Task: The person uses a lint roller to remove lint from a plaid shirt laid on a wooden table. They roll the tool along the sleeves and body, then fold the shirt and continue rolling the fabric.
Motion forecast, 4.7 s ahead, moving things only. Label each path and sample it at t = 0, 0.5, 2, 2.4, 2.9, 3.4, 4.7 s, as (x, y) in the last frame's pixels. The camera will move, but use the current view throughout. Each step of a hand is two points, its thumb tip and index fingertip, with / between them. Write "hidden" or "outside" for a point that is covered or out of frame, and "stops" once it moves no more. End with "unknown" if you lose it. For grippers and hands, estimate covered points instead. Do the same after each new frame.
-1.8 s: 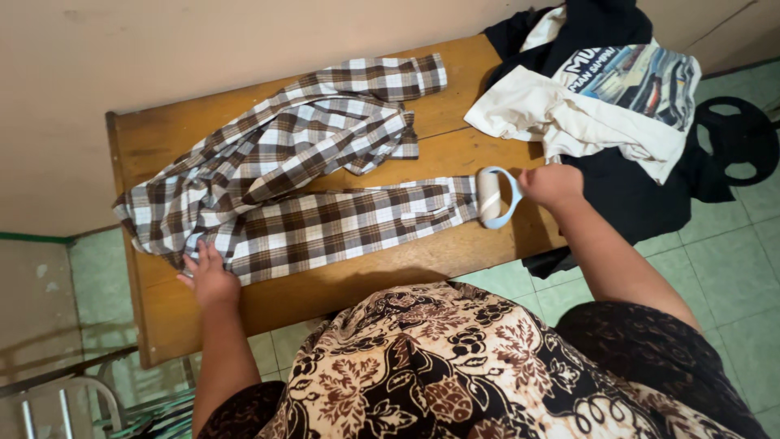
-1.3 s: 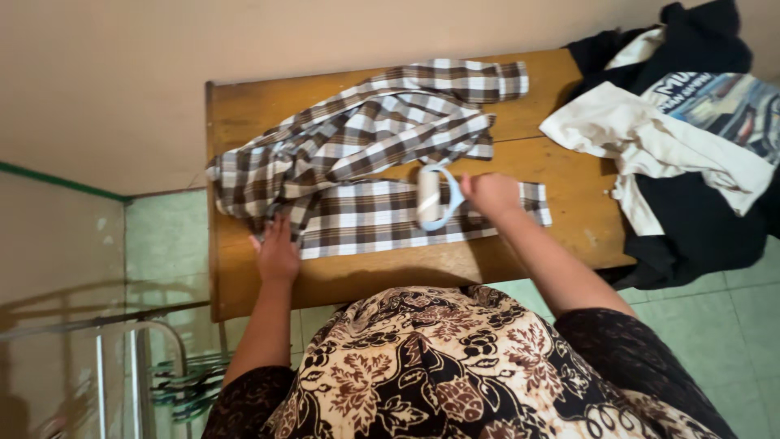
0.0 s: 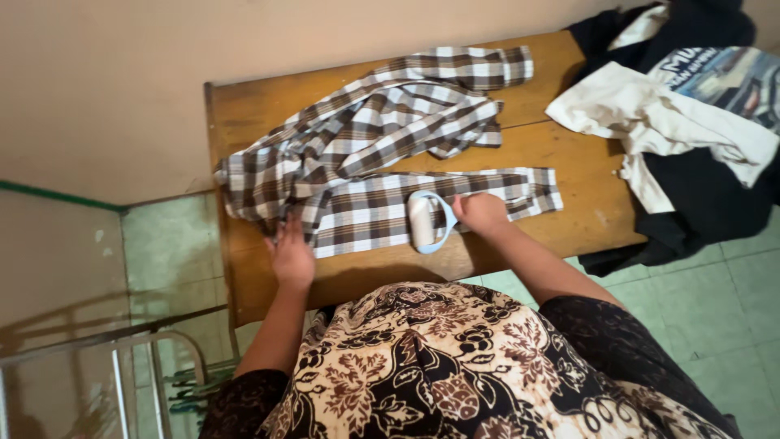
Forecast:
light blue lint roller: (431, 221) (531, 206) (355, 205) (361, 206) (434, 190) (521, 181) (370, 197)
left hand: (303, 244)/(294, 214) (285, 242)/(280, 215) (325, 219)/(324, 194) (334, 216)/(332, 198) (320, 219)/(318, 199) (301, 220)/(294, 199) (328, 216)/(327, 190)
right hand: (455, 200)/(467, 214) (560, 185)/(569, 197) (370, 181)/(385, 192) (377, 181)/(392, 194) (456, 169)/(466, 179) (550, 159)/(559, 177) (386, 175)/(399, 187)

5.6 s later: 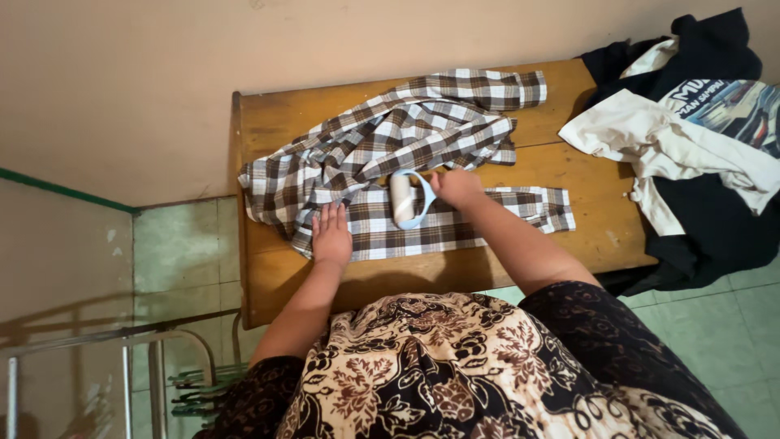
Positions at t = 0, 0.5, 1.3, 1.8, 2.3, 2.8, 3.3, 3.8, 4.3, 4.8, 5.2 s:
light blue lint roller: (413, 198) (511, 199) (574, 201) (433, 205) (355, 229) (407, 215) (509, 209) (554, 210) (555, 198) (397, 225) (357, 243)
left hand: (347, 231)/(339, 205) (332, 232)/(327, 208) (323, 236)/(319, 211) (324, 233)/(322, 210) (329, 240)/(325, 217) (325, 236)/(320, 213) (318, 236)/(311, 214) (306, 236)/(300, 215) (308, 238)/(300, 216) (320, 240)/(318, 226) (331, 244)/(324, 224)
right hand: (432, 177)/(444, 190) (539, 179)/(548, 195) (609, 188)/(615, 203) (459, 188)/(468, 203) (371, 207)/(384, 218) (427, 194)/(438, 203) (536, 189)/(546, 206) (585, 193)/(593, 208) (588, 188)/(593, 204) (421, 205)/(433, 219) (376, 221)/(389, 234)

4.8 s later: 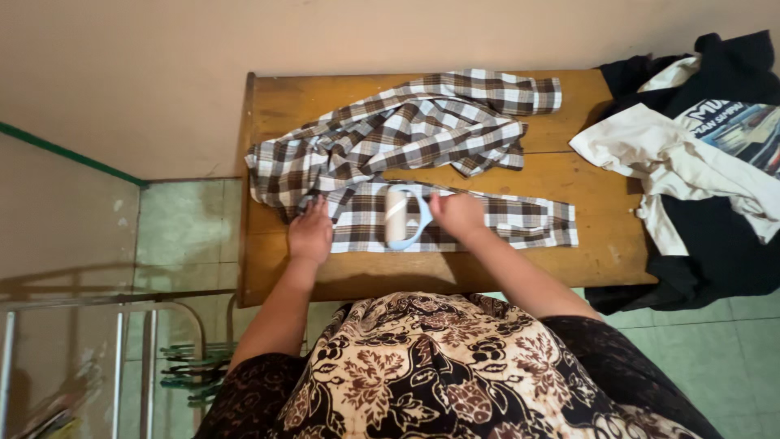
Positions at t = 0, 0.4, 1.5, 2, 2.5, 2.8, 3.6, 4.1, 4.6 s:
light blue lint roller: (407, 216) (365, 230) (515, 223) (565, 227) (529, 204) (428, 212) (366, 220) (428, 216) (525, 223)
left hand: (328, 225)/(328, 211) (339, 230)/(333, 209) (325, 225)/(312, 204) (305, 221)/(292, 198) (295, 223)/(284, 201) (307, 225)/(298, 202) (333, 239)/(324, 215) (328, 240)/(315, 212) (309, 230)/(291, 205)
right hand: (433, 197)/(443, 213) (386, 210)/(398, 225) (542, 205)/(550, 221) (599, 211)/(605, 226) (563, 192)/(570, 212) (453, 195)/(462, 206) (387, 201)/(398, 215) (453, 196)/(464, 212) (556, 208)/(563, 226)

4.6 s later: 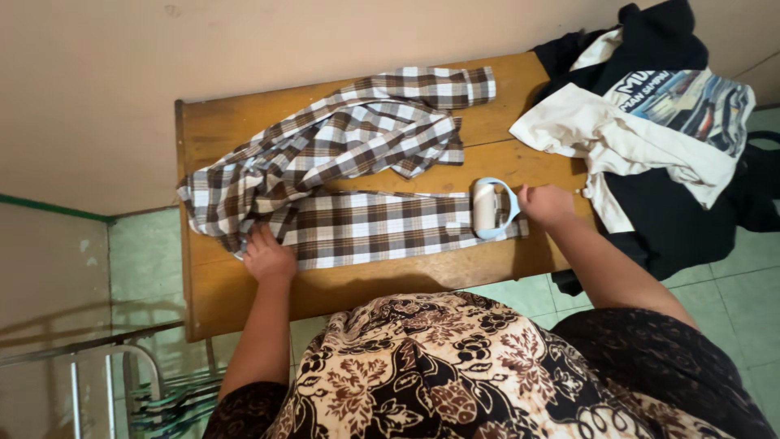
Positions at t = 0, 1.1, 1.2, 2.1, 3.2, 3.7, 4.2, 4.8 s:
light blue lint roller: (496, 207) (409, 202) (374, 214) (360, 232) (513, 216) (510, 209) (364, 226) (344, 239)
left hand: (285, 246)/(262, 223) (276, 248)/(259, 222) (280, 247)/(265, 221) (302, 247)/(289, 225) (267, 243)/(248, 220) (275, 249)/(258, 225) (298, 250)/(283, 226) (309, 248)/(295, 225)
right hand: (523, 189)/(533, 205) (437, 184)/(444, 200) (397, 193)/(411, 205) (378, 208)/(392, 219) (542, 196)/(551, 213) (538, 192)/(548, 207) (385, 205)/(398, 218) (363, 217)/(377, 230)

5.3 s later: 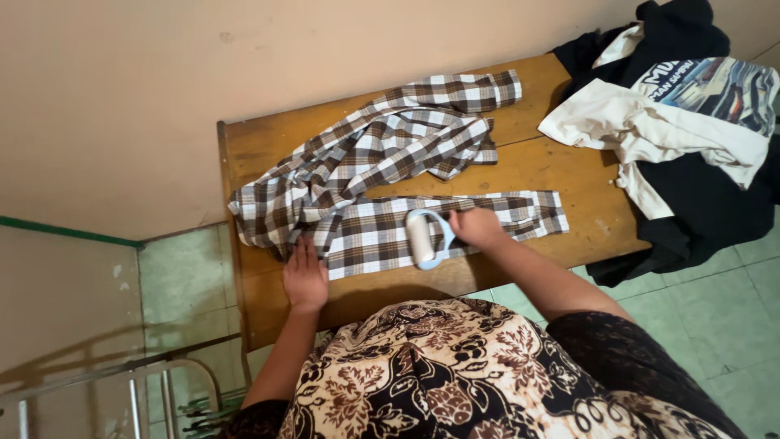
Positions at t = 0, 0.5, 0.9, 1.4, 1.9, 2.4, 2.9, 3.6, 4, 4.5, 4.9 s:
light blue lint roller: (430, 237) (536, 227) (567, 229) (510, 200) (359, 238) (352, 247) (443, 221) (545, 212) (536, 201) (374, 203) (323, 223)
left hand: (322, 262)/(308, 241) (303, 267)/(292, 243) (298, 264)/(287, 242) (310, 261)/(299, 240) (322, 254)/(320, 236) (320, 260)/(316, 240) (311, 258)/(307, 237) (288, 255)/(279, 236) (285, 255)/(277, 235) (288, 251)/(281, 233) (302, 261)/(292, 237)
right hand: (451, 214)/(464, 229) (562, 206)/(577, 224) (594, 210)/(603, 223) (543, 192)/(544, 205) (377, 216)/(393, 229) (371, 222)/(386, 233) (464, 198)/(474, 206) (572, 193)/(579, 207) (562, 183)/(575, 199) (394, 184)/(407, 195) (341, 201)/(356, 211)

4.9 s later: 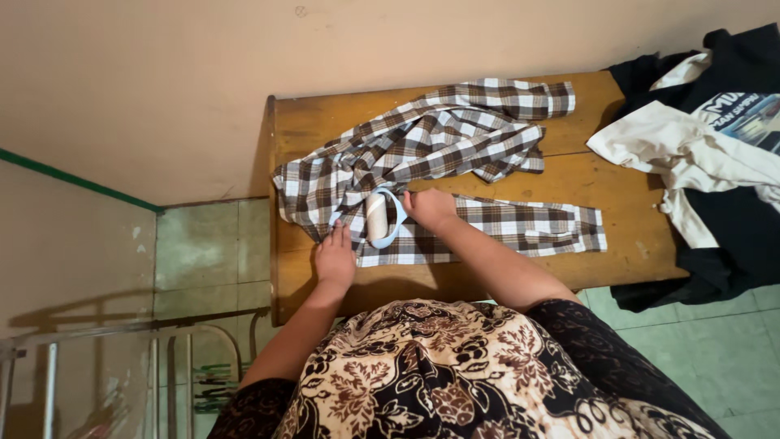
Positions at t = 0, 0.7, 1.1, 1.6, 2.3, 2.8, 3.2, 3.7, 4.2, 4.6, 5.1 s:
light blue lint roller: (386, 216) (442, 206) (535, 212) (617, 222) (622, 164) (610, 164) (608, 170) stops
brown and white plaid shirt: (414, 162) (414, 162) (414, 162) (414, 162) (414, 162) (414, 162) (397, 172) (399, 176) (394, 182) (398, 189) (385, 186)
left hand: (350, 251)/(344, 225) (337, 243)/(333, 224) (333, 244)/(325, 225) (324, 234)/(314, 217) (323, 233)/(314, 220) (341, 240)/(324, 223) (436, 248)/(425, 224) (436, 267)/(430, 240) (421, 289)/(424, 261) (414, 306)/(422, 278) (374, 302)/(358, 292)
right hand: (404, 195)/(416, 208) (464, 187)/(473, 200) (556, 193)/(563, 213) (639, 207)/(648, 225) (595, 180)/(600, 197) (588, 194)/(601, 192) (525, 233)/(543, 208) (521, 262)/(539, 241) (500, 323)/(507, 317) (480, 335)/(482, 333) (487, 204)/(483, 208)

